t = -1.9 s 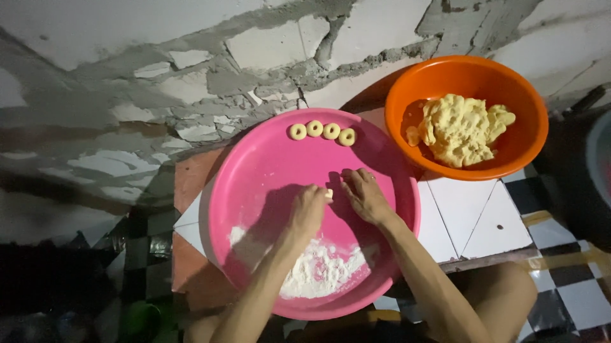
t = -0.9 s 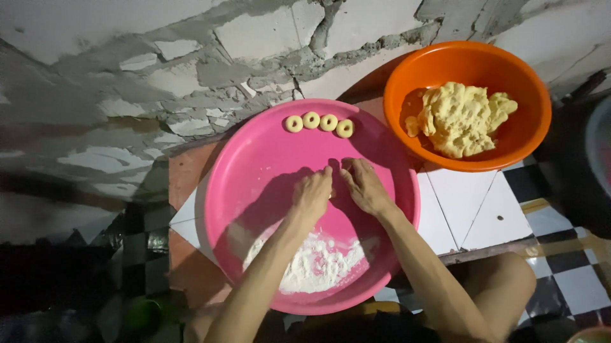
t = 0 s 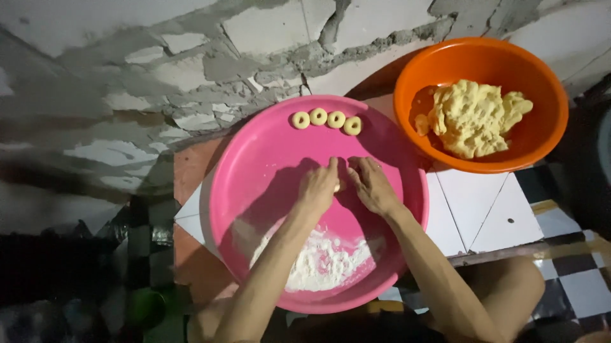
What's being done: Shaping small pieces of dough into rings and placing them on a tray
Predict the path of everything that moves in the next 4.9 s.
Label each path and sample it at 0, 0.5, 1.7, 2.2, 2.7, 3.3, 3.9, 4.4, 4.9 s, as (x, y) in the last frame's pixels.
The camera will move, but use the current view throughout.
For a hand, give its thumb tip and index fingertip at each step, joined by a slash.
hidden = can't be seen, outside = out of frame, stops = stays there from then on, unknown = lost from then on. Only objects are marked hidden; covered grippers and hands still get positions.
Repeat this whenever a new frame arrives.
small piece of pale yellow dough: (335, 187) (337, 192) (345, 209) (345, 206) (346, 200) (338, 220) (339, 208) stops
left hand: (328, 192)/(335, 164) (337, 200)/(335, 191) (334, 214)/(343, 187) (336, 215)/(340, 205) (333, 199)/(336, 176) (346, 225)/(345, 219) (337, 211)/(341, 204) (338, 192)/(345, 170) (333, 217)/(337, 212)
right hand: (346, 170)/(347, 164) (347, 171)/(347, 167) (347, 173)/(347, 167) (348, 173)/(348, 164) (347, 175)/(347, 164) (347, 176)/(348, 163) (351, 183)/(348, 167) stops

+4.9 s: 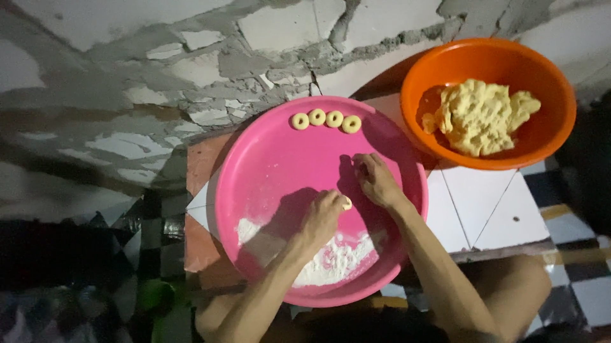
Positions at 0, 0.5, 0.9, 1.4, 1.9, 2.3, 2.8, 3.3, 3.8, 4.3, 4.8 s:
small piece of pale yellow dough: (346, 203) (344, 199) (343, 195) (348, 177) (341, 194) (347, 192) (346, 188) (347, 180) (349, 182) (342, 191) (347, 176)
left hand: (340, 207)/(344, 203) (346, 179)/(346, 177) (338, 203)/(338, 197) (345, 182)/(342, 178) (342, 201)/(338, 183) (350, 189)/(339, 189) (342, 197)/(335, 175) (349, 190)/(348, 182) (345, 187)/(344, 164) (342, 206)/(339, 194) (347, 175)/(339, 170)
right hand: (357, 171)/(352, 160) (356, 172)/(353, 161) (355, 173)/(351, 162) (366, 168)/(363, 156) (368, 170)/(364, 157) (410, 183)/(413, 162) (412, 190)/(420, 164) (415, 189)/(426, 161) stops

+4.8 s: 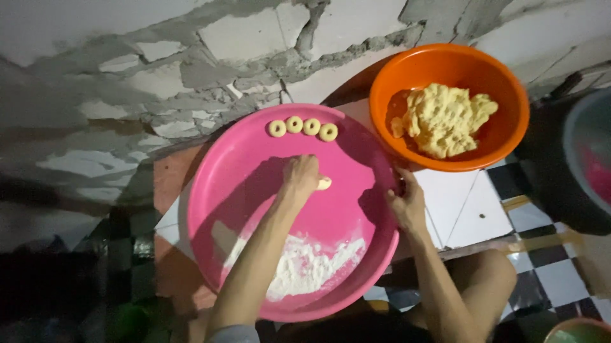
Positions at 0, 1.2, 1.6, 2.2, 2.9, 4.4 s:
small piece of pale yellow dough: (323, 183) (332, 176) (329, 196) (328, 198) (331, 180) (334, 179)
left hand: (323, 183)/(314, 178) (332, 185)/(332, 177) (326, 200)/(322, 178) (322, 211)/(329, 199) (329, 199)/(338, 190) (329, 196)/(332, 176)

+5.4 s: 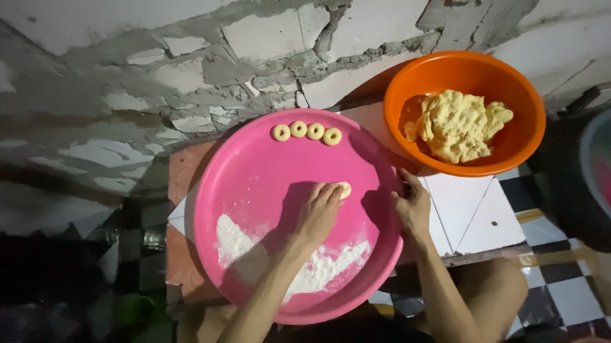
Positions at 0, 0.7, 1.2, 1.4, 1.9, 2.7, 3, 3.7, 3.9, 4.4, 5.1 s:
small piece of pale yellow dough: (343, 190) (351, 186) (348, 206) (354, 192) (354, 193) (350, 195) (341, 192) (338, 195) (343, 190) (349, 191) (354, 190)
left hand: (342, 199)/(343, 189) (350, 181)/(346, 170) (352, 221)/(349, 212) (359, 195)/(350, 186) (353, 202)/(349, 196) (350, 205)/(348, 191) (331, 204)/(335, 185) (324, 205)/(327, 205) (338, 193)/(337, 177) (348, 201)/(351, 191) (352, 196)/(351, 196)

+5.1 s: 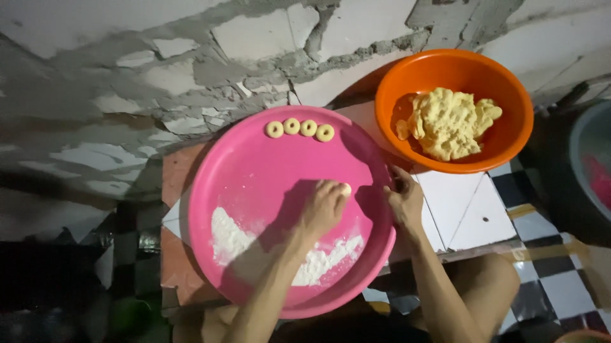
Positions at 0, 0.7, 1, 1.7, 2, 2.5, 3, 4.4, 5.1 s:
small piece of pale yellow dough: (345, 190) (332, 204) (327, 210) (333, 204) (332, 202) (338, 203) (344, 193) (352, 211) (348, 203)
left hand: (343, 195)/(342, 195) (349, 201)/(353, 189) (318, 220)/(323, 209) (333, 215)/(334, 199) (333, 202)/(330, 191) (330, 219)/(339, 208) (346, 195)/(341, 192) (344, 218)/(345, 215) (348, 219)/(350, 194)

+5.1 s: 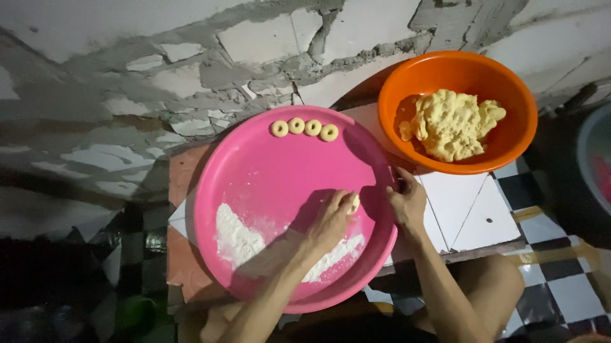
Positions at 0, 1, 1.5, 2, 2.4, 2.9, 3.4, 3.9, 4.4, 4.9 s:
small piece of pale yellow dough: (352, 203) (334, 193) (336, 196) (337, 198) (338, 201) (350, 186) (342, 188) (346, 187) (342, 196) (340, 195)
left hand: (353, 219)/(355, 194) (336, 192)/(330, 194) (297, 294)/(298, 299) unknown

